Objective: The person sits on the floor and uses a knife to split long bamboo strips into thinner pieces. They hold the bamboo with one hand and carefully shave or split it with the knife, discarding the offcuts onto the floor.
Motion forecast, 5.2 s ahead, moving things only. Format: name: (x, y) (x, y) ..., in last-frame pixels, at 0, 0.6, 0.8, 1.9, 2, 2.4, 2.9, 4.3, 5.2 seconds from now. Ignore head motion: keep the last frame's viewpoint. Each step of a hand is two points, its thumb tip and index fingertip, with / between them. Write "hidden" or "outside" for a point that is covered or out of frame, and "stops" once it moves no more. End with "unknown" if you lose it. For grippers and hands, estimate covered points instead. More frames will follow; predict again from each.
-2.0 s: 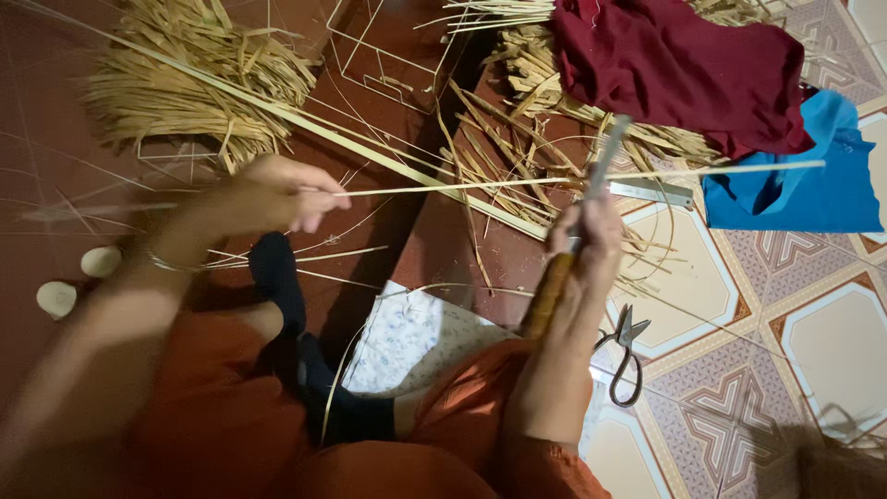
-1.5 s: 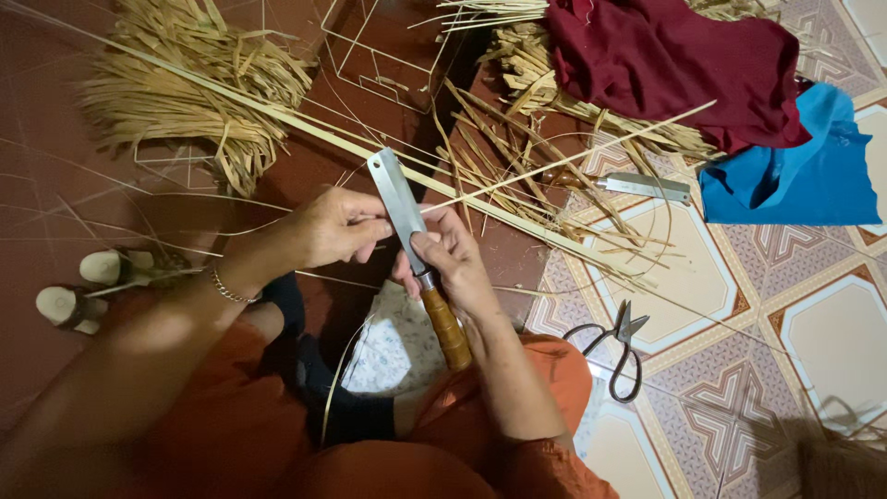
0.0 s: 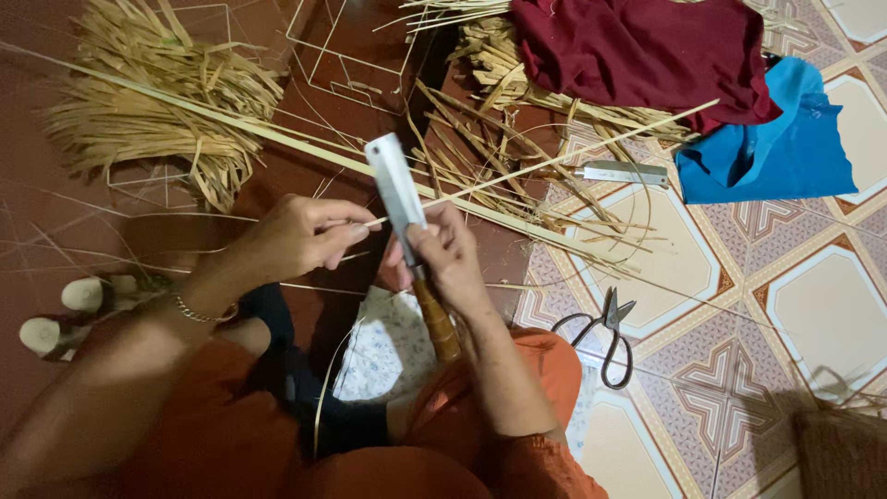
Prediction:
wooden-handled knife with wide blade: (413, 249) (481, 225) (484, 224) (437, 244) (436, 243) (451, 239) (428, 243) (396, 257) (414, 243)
thin bamboo strip: (367, 225) (390, 204) (390, 201) (323, 236) (318, 235) (295, 238) (250, 249) (267, 100) (427, 202)
left hand: (361, 235)/(374, 224) (316, 222)/(328, 218) (298, 214)/(309, 215) (325, 244)/(335, 236) (315, 241)/(326, 236) (307, 244)/(320, 235) (304, 239)/(309, 240) (288, 187)/(301, 191) (329, 238)/(336, 235)
right hand: (412, 229)/(411, 218) (484, 201)/(487, 197) (493, 201)/(496, 199) (442, 221)/(443, 215) (441, 222)/(442, 215) (456, 214)/(458, 213) (432, 219)/(434, 216) (391, 236)/(395, 187) (415, 227)/(413, 205)

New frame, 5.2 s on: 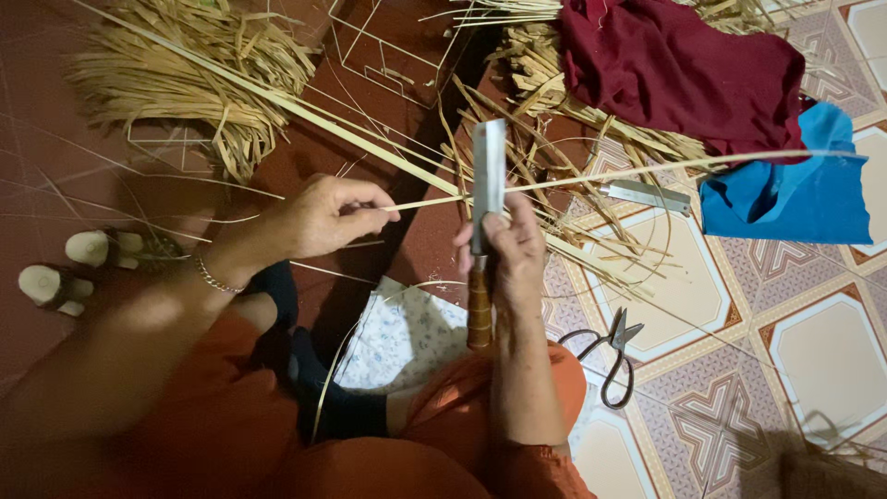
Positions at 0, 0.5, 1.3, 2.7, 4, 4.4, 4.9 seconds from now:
wooden-handled knife with wide blade: (484, 236) (420, 261) (473, 243) (464, 241) (461, 241) (446, 246) (477, 237)
thin bamboo strip: (506, 190) (487, 190) (479, 211) (461, 210) (496, 203) (482, 210) (461, 209)
left hand: (387, 219)/(393, 217) (394, 228)/(398, 225) (377, 237)/(384, 236) (370, 223)/(372, 227) (374, 220)/(378, 213) (371, 226)/(373, 227) (350, 219)/(344, 229)
right hand: (490, 217)/(487, 192) (421, 241)/(421, 222) (480, 224)/(481, 215) (474, 221)/(475, 215) (465, 222)/(473, 212) (451, 228)/(452, 219) (487, 220)/(488, 212)

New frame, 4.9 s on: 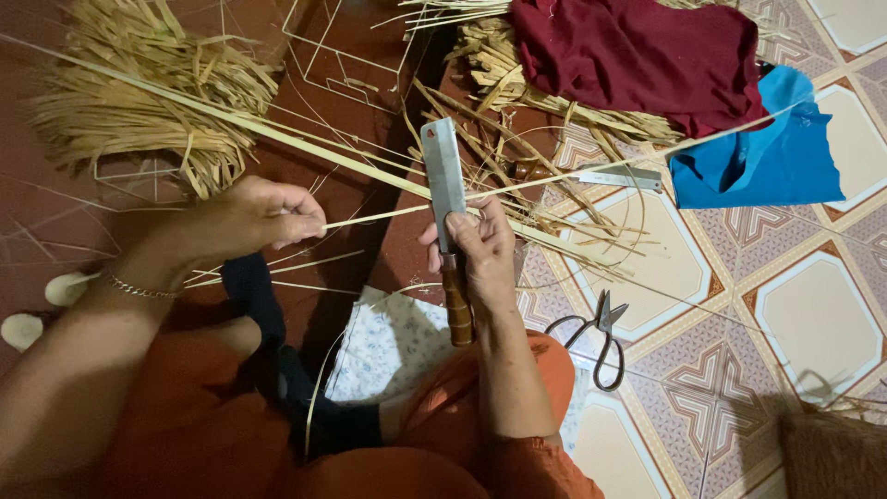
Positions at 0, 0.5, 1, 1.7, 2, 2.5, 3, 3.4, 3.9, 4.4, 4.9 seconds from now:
wooden-handled knife with wide blade: (449, 233) (447, 233) (423, 243) (492, 225) (465, 228) (456, 231) (511, 220) (558, 221) (419, 243) (546, 217) (405, 253)
thin bamboo strip: (430, 207) (437, 203) (421, 216) (391, 214) (404, 207) (391, 212) (359, 201) (288, 170) (438, 186) (435, 196) (439, 181)
left hand: (318, 229)/(314, 239) (337, 226)/(341, 223) (346, 238)/(349, 239) (302, 230)/(296, 240) (322, 228)/(325, 229) (314, 226)/(312, 235) (256, 211)/(256, 224) (226, 185)/(229, 184) (355, 219)/(362, 209) (301, 215)/(307, 221) (360, 220)/(362, 217)
right hand: (456, 215)/(457, 207) (451, 214)/(460, 205) (428, 224)/(429, 217) (500, 200)/(502, 202) (469, 208)/(474, 203) (464, 212)/(466, 206) (521, 201)/(527, 198) (575, 202)/(580, 177) (418, 218)/(412, 199) (560, 189)/(562, 159) (403, 225)/(398, 204)

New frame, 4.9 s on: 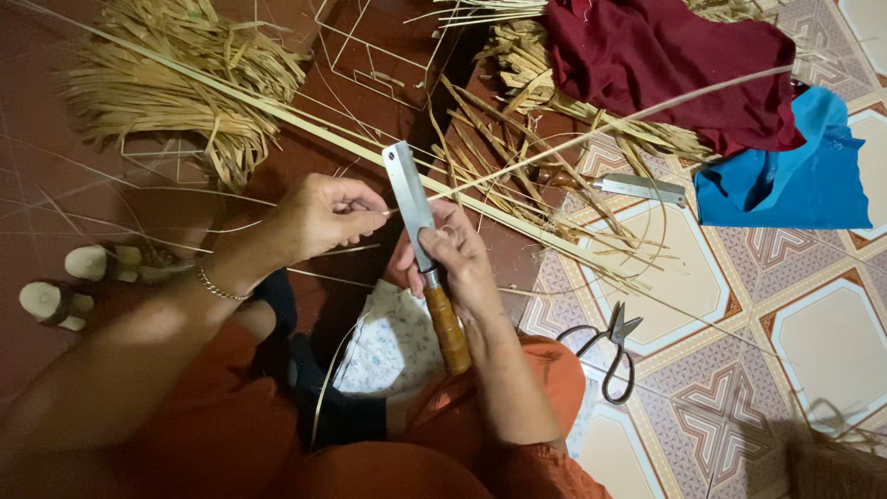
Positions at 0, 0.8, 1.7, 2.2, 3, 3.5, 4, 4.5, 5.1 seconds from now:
wooden-handled knife with wide blade: (425, 258) (480, 237) (425, 257) (479, 240) (450, 249) (480, 238) (496, 232) (468, 232) (484, 231)
thin bamboo strip: (464, 187) (470, 192) (482, 197) (465, 198) (455, 213) (450, 207) (455, 199) (458, 200) (449, 199)
left hand: (382, 222)/(384, 218) (369, 224)/(377, 223) (389, 237)/(392, 239) (373, 231)/(375, 231) (365, 238)/(367, 236) (331, 231)/(334, 232) (284, 210)/(282, 216) (322, 221)/(336, 210) (341, 210)/(334, 223)
right hand: (425, 230)/(421, 208) (482, 212)/(485, 192) (426, 235)/(422, 215) (480, 211)/(481, 210) (452, 228)/(455, 214) (490, 214)/(491, 205) (506, 206)/(508, 200) (474, 209)/(480, 206) (489, 207)/(496, 199)

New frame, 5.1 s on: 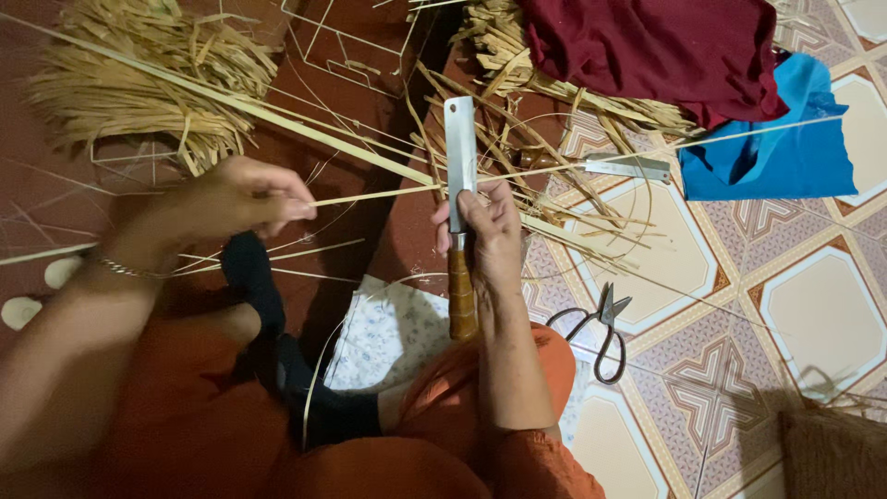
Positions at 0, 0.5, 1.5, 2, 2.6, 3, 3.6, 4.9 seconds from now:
wooden-handled knife with wide blade: (460, 219) (476, 214) (472, 214) (487, 210) (552, 207) (531, 208) (470, 218) (457, 216)
thin bamboo strip: (423, 189) (426, 182) (358, 183) (307, 161) (157, 96) (162, 147) (286, 161) (364, 193)
left hand: (314, 207)/(309, 220) (273, 182)/(279, 193) (277, 191)/(274, 201) (259, 162)/(251, 160) (102, 77)/(108, 84) (151, 57)/(168, 44) (390, 164)/(394, 148) (320, 201)/(324, 203)
right hand: (464, 194)/(471, 186) (484, 184)/(488, 185) (481, 187)/(483, 181) (500, 181)/(501, 179) (577, 178)/(574, 182) (540, 185)/(534, 149) (478, 193)/(473, 157) (463, 189)/(465, 181)

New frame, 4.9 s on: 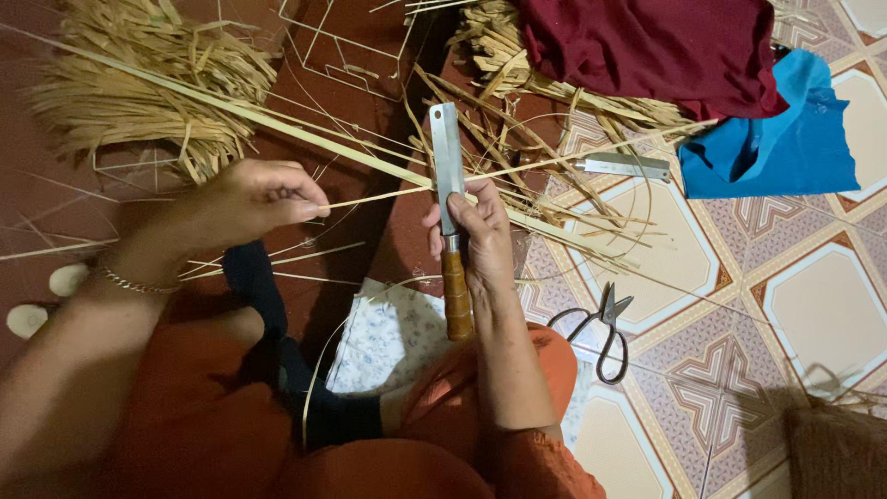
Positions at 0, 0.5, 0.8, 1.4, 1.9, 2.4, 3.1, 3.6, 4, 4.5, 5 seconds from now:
wooden-handled knife with wide blade: (450, 222) (484, 212) (433, 224) (447, 221) (424, 227) (426, 231) (467, 215) (506, 207) (407, 232) (437, 225) (518, 206)
thin bamboo strip: (360, 201) (379, 185) (383, 197) (351, 206) (354, 206) (343, 214) (302, 209) (298, 196) (261, 230) (271, 227) (241, 212)
left hand: (319, 210)/(323, 211) (271, 195)/(270, 202) (322, 214)/(326, 207) (327, 216)/(327, 218) (345, 215)/(346, 208) (330, 219)/(329, 222) (295, 215)/(300, 216) (259, 195)/(248, 215) (352, 215)/(355, 213) (340, 215)/(344, 216) (298, 204)/(300, 208)
right hand: (456, 196)/(457, 188) (490, 187)/(495, 182) (437, 197)/(443, 194) (452, 195)/(456, 190) (424, 201)/(429, 198) (431, 206)/(431, 197) (476, 190)/(478, 184) (518, 179)/(524, 181) (409, 207)/(411, 199) (442, 199)/(444, 193) (529, 175)/(528, 178)

